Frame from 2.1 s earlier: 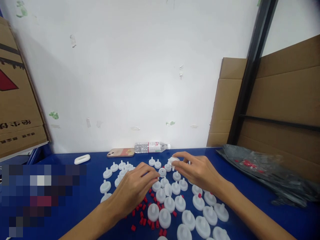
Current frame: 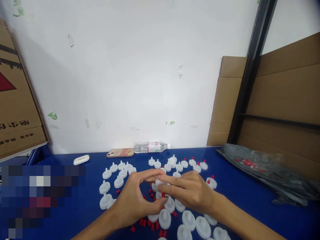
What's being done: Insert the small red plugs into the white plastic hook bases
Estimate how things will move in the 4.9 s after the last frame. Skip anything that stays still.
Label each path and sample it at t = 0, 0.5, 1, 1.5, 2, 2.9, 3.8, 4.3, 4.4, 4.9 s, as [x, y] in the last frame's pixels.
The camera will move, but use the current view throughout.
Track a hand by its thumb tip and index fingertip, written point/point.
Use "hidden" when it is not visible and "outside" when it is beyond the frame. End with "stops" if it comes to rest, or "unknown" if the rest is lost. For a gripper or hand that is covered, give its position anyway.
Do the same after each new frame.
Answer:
white plastic hook base: [160, 183] [162, 182] [167, 173] [181, 160] [181, 168] [187, 164] stops
small red plug: [163, 195] [164, 194] [168, 177] [179, 156] [183, 159] [188, 163] stops
left hand: [162, 201]/[166, 178] [159, 195]/[163, 172] [151, 180]/[160, 175] [152, 189]/[151, 193] [151, 188]/[152, 193] [149, 184]/[151, 188] [149, 185]/[154, 185] [151, 186]/[154, 188] stops
right hand: [170, 187]/[160, 187] [170, 186]/[161, 186] [171, 178]/[168, 176] [181, 160]/[178, 157] [181, 163]/[180, 162] [189, 165]/[187, 167] [186, 165]/[187, 167] stops

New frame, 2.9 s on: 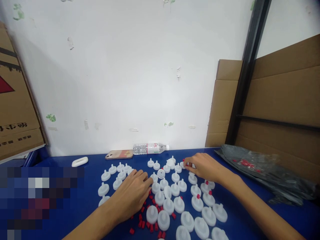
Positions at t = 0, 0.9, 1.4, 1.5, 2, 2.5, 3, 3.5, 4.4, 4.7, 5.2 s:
small red plug: [187, 164] [188, 164] [188, 165] [187, 165] [187, 166] [185, 167] [184, 167] stops
right hand: [187, 166]/[186, 168] [185, 166]/[185, 168] [185, 166]/[185, 168] [185, 166]/[185, 169] [184, 168]/[184, 170] [183, 168]/[183, 170] [182, 169]/[183, 171] [181, 170]/[182, 172] stops

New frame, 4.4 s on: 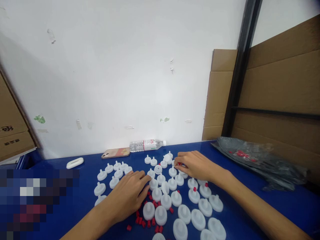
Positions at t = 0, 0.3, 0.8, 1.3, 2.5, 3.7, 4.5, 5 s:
white plastic hook base: [178, 165] [178, 165] [178, 165] [178, 165] [179, 167] [176, 166] [183, 162] [188, 170]
small red plug: [179, 163] [179, 164] [180, 164] [180, 164] hidden hidden [185, 156] [189, 164]
left hand: [148, 185]/[151, 186] [148, 184]/[151, 186] [148, 185]/[151, 186] [147, 185]/[151, 186] [140, 177]/[140, 180] [144, 181]/[137, 190] [144, 182]/[137, 192] [145, 174]/[136, 193]
right hand: [177, 166]/[178, 168] [176, 166]/[179, 168] [177, 166]/[178, 168] [176, 167]/[178, 169] [176, 162]/[176, 166] [174, 161]/[173, 164] [180, 156]/[176, 153] [189, 150]/[191, 152]

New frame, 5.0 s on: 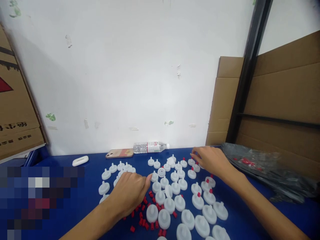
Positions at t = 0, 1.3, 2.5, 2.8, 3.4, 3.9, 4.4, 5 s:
white plastic hook base: hidden hidden [176, 163] [175, 168] [165, 185] [163, 182] stops
small red plug: hidden hidden hidden hidden hidden [164, 187] [165, 190] [166, 194]
left hand: [150, 175]/[140, 193] [149, 169]/[139, 182] [154, 171]/[150, 172] [155, 168]/[155, 172] [162, 187]/[164, 189] [166, 192]/[162, 194] [163, 186]/[168, 188] [164, 197]/[162, 168]
right hand: [193, 154]/[195, 156] [201, 152]/[201, 154] [178, 163]/[179, 162] [176, 171]/[170, 168] [167, 185]/[164, 185] [165, 186]/[163, 187] [169, 182]/[166, 181] [174, 185]/[164, 190]

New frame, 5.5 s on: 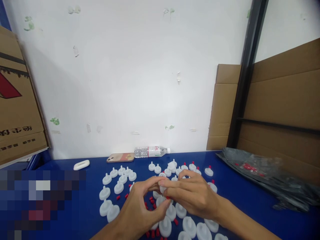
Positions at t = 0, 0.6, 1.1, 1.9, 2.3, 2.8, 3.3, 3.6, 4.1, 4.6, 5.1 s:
white plastic hook base: [163, 189] [183, 181] [185, 192] stops
small red plug: [167, 198] [181, 174] [185, 185] stops
white plastic hook base: hidden hidden hidden [181, 164] [171, 168] [167, 184] [167, 191] [161, 202] [164, 187] [185, 179] hidden
small red plug: hidden hidden hidden hidden hidden [165, 191] [168, 201] [173, 191] [179, 179] [183, 171] hidden
left hand: [165, 201]/[167, 180] [149, 187]/[150, 192] [152, 194]/[154, 201] [149, 197]/[153, 201] [155, 186]/[159, 186] [162, 192]/[165, 194] [167, 203]/[164, 175] [164, 215]/[159, 213] [164, 191]/[161, 200] [155, 199]/[155, 204] [154, 202]/[156, 206]
right hand: [173, 192]/[164, 194] [180, 178]/[184, 179] [181, 171]/[183, 171] [181, 166]/[178, 165] [173, 177]/[169, 176] [168, 190]/[164, 188] [172, 195]/[167, 198] [171, 205]/[165, 208] [172, 190]/[167, 190] [181, 174]/[185, 175] [176, 178]/[176, 178]

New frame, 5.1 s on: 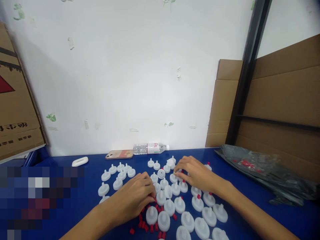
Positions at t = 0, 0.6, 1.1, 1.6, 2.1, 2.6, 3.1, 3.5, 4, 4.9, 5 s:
white plastic hook base: [174, 178] [172, 172] [168, 181] [166, 182] [162, 190] [160, 195] [159, 193] [173, 173] [173, 180] stops
small red plug: hidden hidden hidden [163, 188] [164, 199] [163, 202] [169, 180] [172, 168] [174, 174] hidden hidden
white plastic hook base: hidden hidden hidden hidden hidden hidden hidden hidden [178, 168] [169, 165] [166, 169]
left hand: [153, 198]/[155, 202] [156, 184]/[157, 187] [153, 187]/[164, 187] [165, 191]/[164, 182] [171, 208]/[170, 188] [170, 209]/[165, 207] [170, 201]/[169, 198] [148, 186]/[146, 192] [146, 195]/[148, 199] [153, 178]/[158, 172] [154, 179]/[159, 175]
right hand: [175, 174]/[175, 175] [174, 172]/[172, 170] [168, 185]/[165, 183] [167, 188]/[165, 187] [172, 193]/[163, 195] [170, 197]/[161, 199] [167, 198]/[163, 197] [174, 170]/[173, 169] [177, 162]/[176, 164] [174, 171]/[164, 170] [171, 177]/[163, 174]

